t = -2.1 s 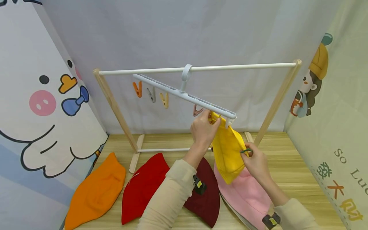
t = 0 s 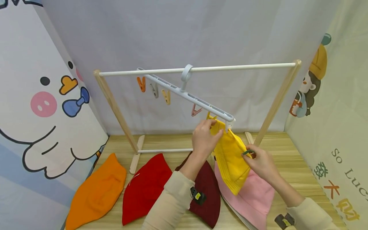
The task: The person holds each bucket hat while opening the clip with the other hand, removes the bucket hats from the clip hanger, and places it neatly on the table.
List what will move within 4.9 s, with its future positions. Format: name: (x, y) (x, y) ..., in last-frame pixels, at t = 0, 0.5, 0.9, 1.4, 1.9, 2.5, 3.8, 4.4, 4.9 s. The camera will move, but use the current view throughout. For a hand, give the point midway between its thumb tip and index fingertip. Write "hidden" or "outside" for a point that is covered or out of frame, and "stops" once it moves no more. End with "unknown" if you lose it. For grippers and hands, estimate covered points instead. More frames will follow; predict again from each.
yellow bucket hat: (231, 158) (232, 161) (231, 165) (227, 169) (226, 171) (226, 172) (233, 167) (235, 169) (238, 170)
left hand: (215, 125) (221, 126) (223, 126) stops
right hand: (237, 152) (236, 153) (234, 154) (230, 157) (229, 159) (230, 160) (235, 155) (237, 155) (240, 155)

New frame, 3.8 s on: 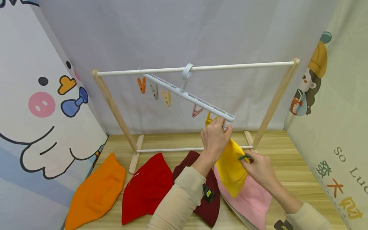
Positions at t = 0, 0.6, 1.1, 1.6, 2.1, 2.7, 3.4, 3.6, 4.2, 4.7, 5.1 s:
yellow bucket hat: (232, 167) (234, 169) (237, 170) (243, 165) (251, 159) (262, 158) (278, 155) (285, 154) (303, 155) (320, 155) (329, 152)
white clip: (226, 126) (227, 125) (228, 124) (232, 124) (234, 124) (236, 125) stops
left hand: (221, 125) (222, 124) (223, 124) (226, 125) (228, 125) (230, 124) stops
right hand: (234, 155) (236, 155) (240, 155) (246, 152) (254, 149) (267, 150) (286, 147) (292, 147) (311, 148) (326, 145) (343, 143)

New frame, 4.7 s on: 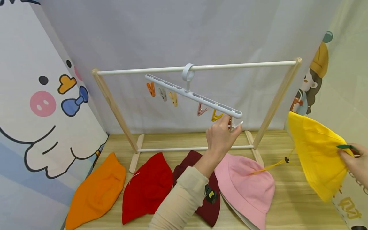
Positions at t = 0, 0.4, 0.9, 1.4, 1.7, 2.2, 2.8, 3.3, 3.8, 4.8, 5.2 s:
yellow bucket hat: (320, 155) (329, 152) (328, 156) (322, 164) (319, 169) (313, 172) (302, 176) (288, 162) (297, 176) stops
right hand: (326, 145) (343, 143) (341, 147) (327, 153) (324, 158) (318, 161) (302, 164) (292, 169) (279, 173) (270, 180) (269, 182)

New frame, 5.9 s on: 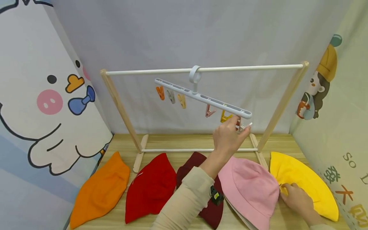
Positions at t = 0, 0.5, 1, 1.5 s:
right hand: (273, 186) (283, 177) (283, 165) (276, 163)

